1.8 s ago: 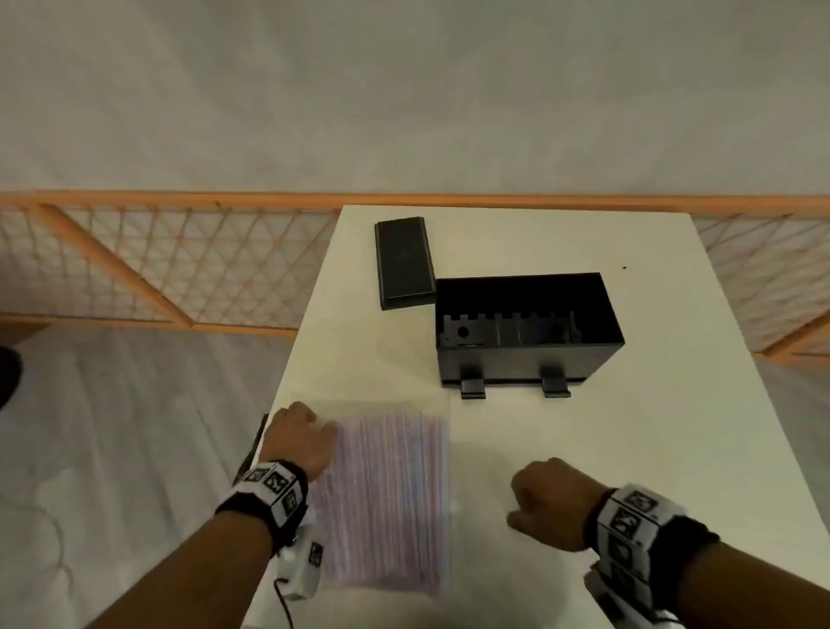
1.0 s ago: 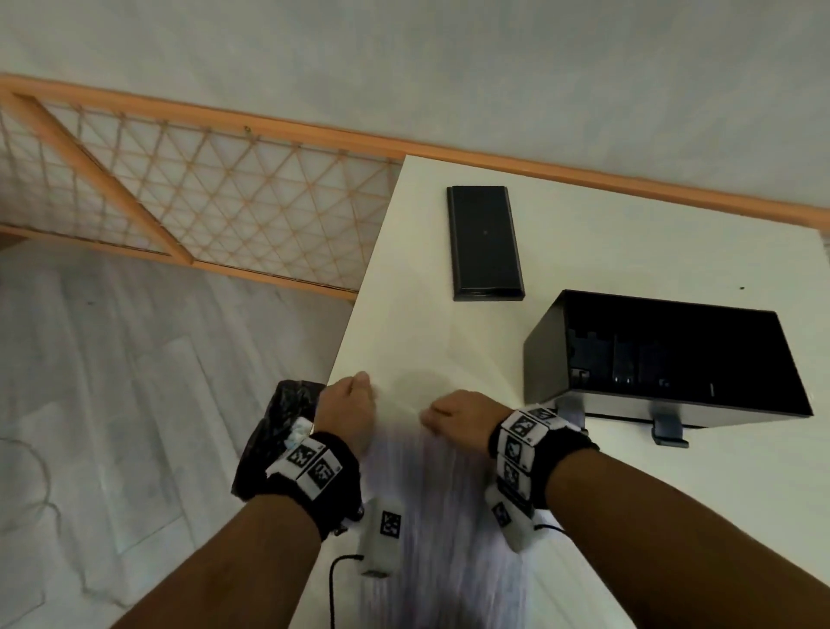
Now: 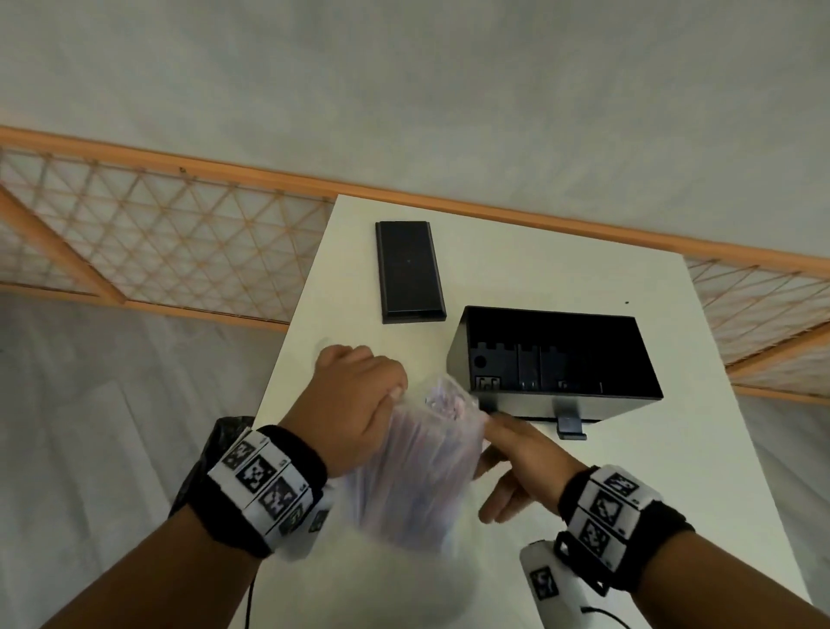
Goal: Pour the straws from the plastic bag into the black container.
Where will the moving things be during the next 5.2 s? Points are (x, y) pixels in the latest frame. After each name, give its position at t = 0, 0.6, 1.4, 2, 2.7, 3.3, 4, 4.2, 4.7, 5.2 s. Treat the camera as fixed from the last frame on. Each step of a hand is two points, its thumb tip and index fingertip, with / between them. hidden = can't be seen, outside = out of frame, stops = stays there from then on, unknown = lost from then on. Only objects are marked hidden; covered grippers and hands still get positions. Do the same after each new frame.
translucent plastic bag: (415, 464) (383, 409) (436, 333) (559, 243) (544, 307) (562, 318) (601, 288) (607, 267) (596, 216) (531, 213)
large bundle of pink and blue straws: (415, 469) (405, 392) (429, 327) (549, 245) (533, 318) (541, 340) (567, 350) (564, 346) (547, 354) (547, 354)
left hand: (388, 389)/(395, 402) (353, 362)/(344, 330) (371, 288)/(439, 301) (599, 284)/(517, 217) (513, 387)/(513, 293) (545, 376)/(540, 299) (584, 266)/(520, 221) (562, 272)/(519, 227) (529, 245)/(515, 241) (514, 281)/(542, 267)
right hand: (471, 414)/(462, 439) (440, 355)/(411, 368) (481, 266)/(447, 305) (568, 261)/(543, 239) (555, 361)/(560, 292) (564, 386)/(563, 304) (644, 270)/(628, 265) (683, 227)/(651, 245) (722, 138)/(697, 179) (505, 248)/(510, 235)

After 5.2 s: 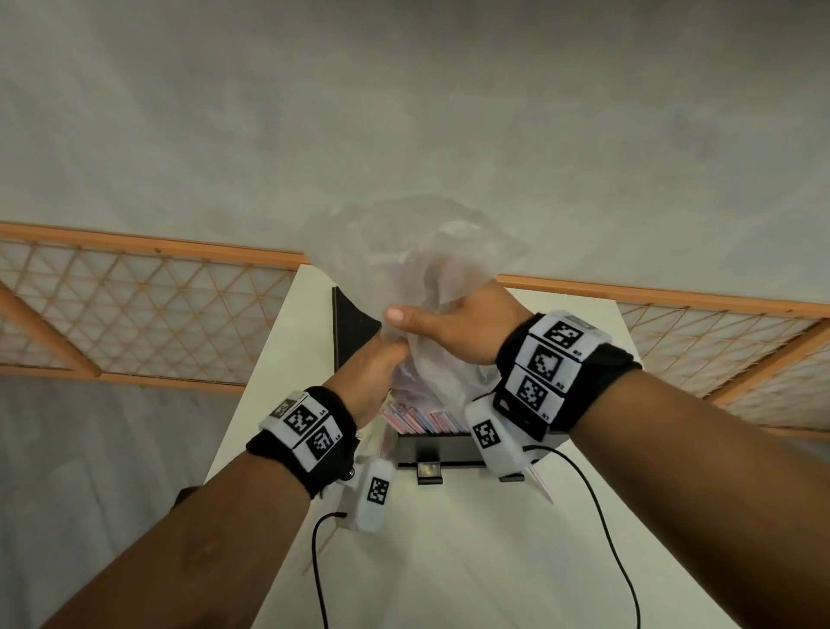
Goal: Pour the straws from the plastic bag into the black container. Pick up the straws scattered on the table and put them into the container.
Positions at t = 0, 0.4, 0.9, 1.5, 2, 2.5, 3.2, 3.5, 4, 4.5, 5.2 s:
translucent plastic bag: (418, 279) (385, 270) (518, 156) (562, 294) (582, 169) (533, 312) (299, 348) (342, 401) (277, 429) stops
small bunch of pink striped straws: hidden hidden (373, 521) (373, 521) (373, 521) (373, 521) (373, 521) (373, 521) (373, 521) (417, 442) (410, 493)
left hand: (416, 334)/(441, 321) (420, 327)/(438, 303) (496, 270)/(473, 205) (488, 296)/(465, 276) (534, 312)/(512, 237) (521, 327)/(538, 314) (279, 353)/(275, 348) (339, 415)/(318, 390) (355, 475)/(336, 480) (377, 478)/(359, 469) (385, 488)/(372, 488)
right hand: (386, 309)/(397, 297) (380, 288)/(385, 289) (481, 184)/(478, 180) (525, 297)/(536, 297) (541, 191)/(525, 217) (491, 353)/(502, 322) (468, 475)/(495, 478) (471, 567)/(482, 567) (505, 531)/(518, 534) (533, 475)/(544, 476) (414, 518)/(429, 513)

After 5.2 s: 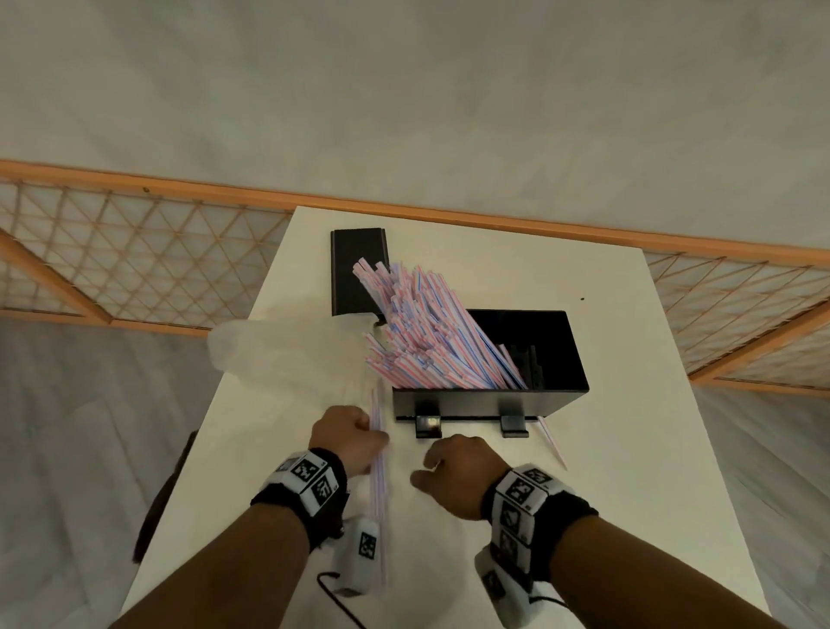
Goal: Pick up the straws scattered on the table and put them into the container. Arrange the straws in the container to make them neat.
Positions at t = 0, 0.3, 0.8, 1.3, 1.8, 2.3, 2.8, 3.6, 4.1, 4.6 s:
large bundle of pink and blue straws: (434, 335) (434, 335) (434, 335) (434, 335) (434, 335) (434, 335) (451, 339) (438, 337) stops
small bunch of pink striped straws: (379, 467) (325, 509) (359, 494) (405, 567) (504, 422) (574, 391) hidden hidden hidden hidden
left hand: (381, 441)/(367, 441) (389, 443)/(377, 446) (339, 357)/(368, 370) (392, 387)/(396, 440) (484, 379)/(484, 381) (501, 323)/(502, 325) (441, 254)/(395, 226) (388, 276)/(384, 293) (390, 283)/(389, 304) (394, 284)/(383, 304)
right hand: (409, 472)/(426, 467) (373, 463)/(369, 462) (433, 494)/(419, 509) (415, 471)/(418, 482) (460, 387)/(474, 419) (488, 363)/(508, 346) (514, 366)/(515, 356) (527, 381)/(515, 392) (498, 327)/(472, 311) (489, 399)/(476, 372)

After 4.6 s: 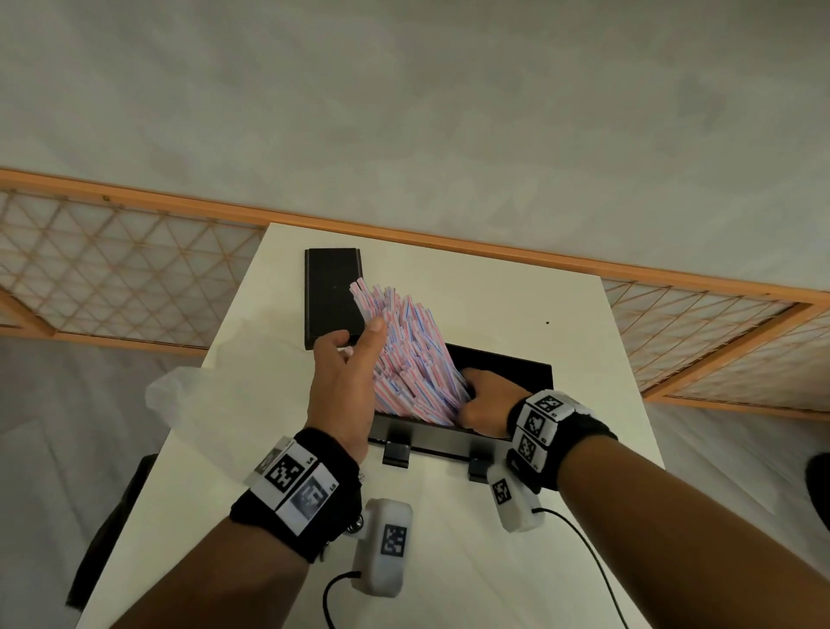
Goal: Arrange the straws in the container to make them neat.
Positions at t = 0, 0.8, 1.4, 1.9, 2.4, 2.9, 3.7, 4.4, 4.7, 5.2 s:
large bundle of pink and blue straws: (412, 361) (422, 365) (424, 357) (423, 359) (423, 357) (422, 364) (417, 367) (419, 363) (420, 365) (414, 379)
left hand: (376, 313)/(361, 328) (393, 336)/(366, 360) (414, 361)/(392, 392) (413, 384)/(403, 406) (410, 372)/(405, 402) (414, 385)/(415, 405) (392, 382)/(367, 409) (409, 382)/(401, 409) (407, 405)/(381, 411) (417, 422)/(366, 406)
right hand: (462, 422)/(450, 395) (443, 449)/(470, 450) (442, 418)/(461, 436) (437, 433)/(445, 441) (436, 436)/(463, 441) (445, 444)/(470, 452) (449, 457)/(456, 449) (455, 447)/(466, 445) (458, 450)/(475, 441) (467, 472)/(487, 487)

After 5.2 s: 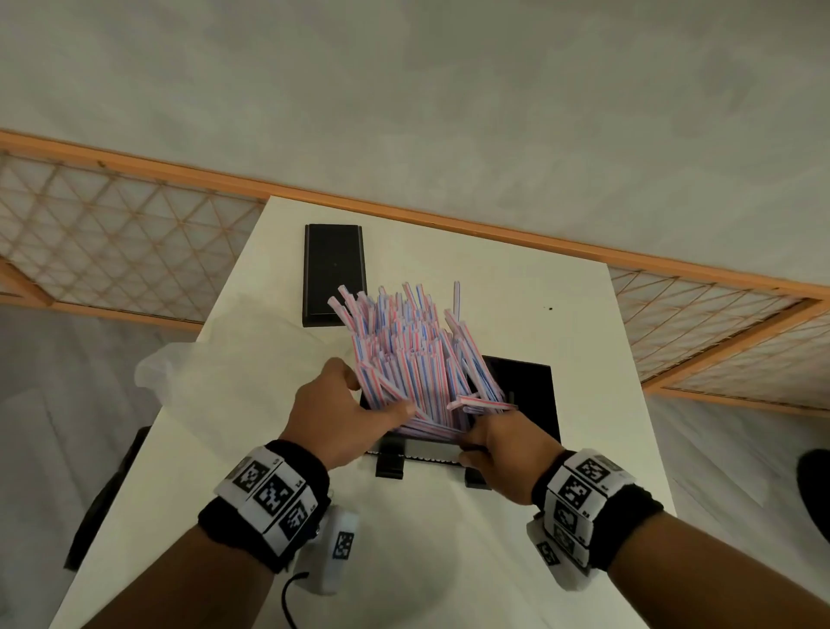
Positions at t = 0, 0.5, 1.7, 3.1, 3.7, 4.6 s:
large bundle of pink and blue straws: (412, 359) (414, 360) (430, 351) (476, 388) (476, 388) (440, 376)
left hand: (414, 403)/(363, 385) (422, 428)/(371, 428) (434, 394)/(443, 396) (576, 475)/(573, 418) (542, 359)/(545, 366) (413, 353)/(385, 379)
right hand: (463, 456)/(482, 471) (477, 423)/(473, 408) (453, 405)/(455, 410) (626, 376)/(616, 361) (538, 409)/(527, 392) (467, 434)/(481, 436)

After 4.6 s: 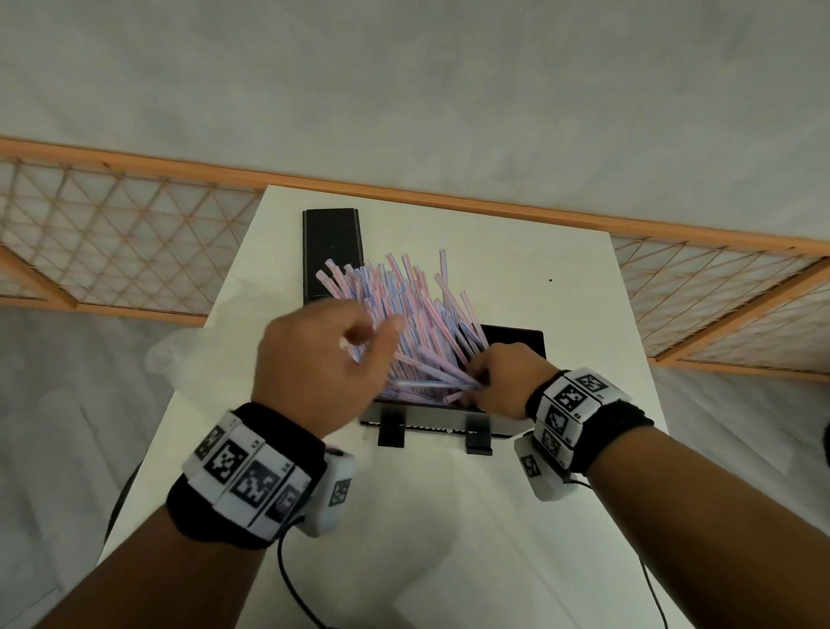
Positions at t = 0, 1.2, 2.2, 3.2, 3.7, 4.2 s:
large bundle of pink and blue straws: (409, 327) (360, 306) (380, 316) (390, 324) (393, 327) (401, 314)
left hand: (392, 314)/(367, 341) (332, 282)/(324, 299) (394, 304)/(343, 303) (389, 282)/(344, 290) (372, 262)/(359, 277) (412, 300)/(397, 277)
right hand: (460, 399)/(474, 400) (389, 406)/(429, 387) (443, 391)/(475, 389) (510, 308)/(511, 318) (429, 396)/(457, 354) (409, 377)/(430, 335)

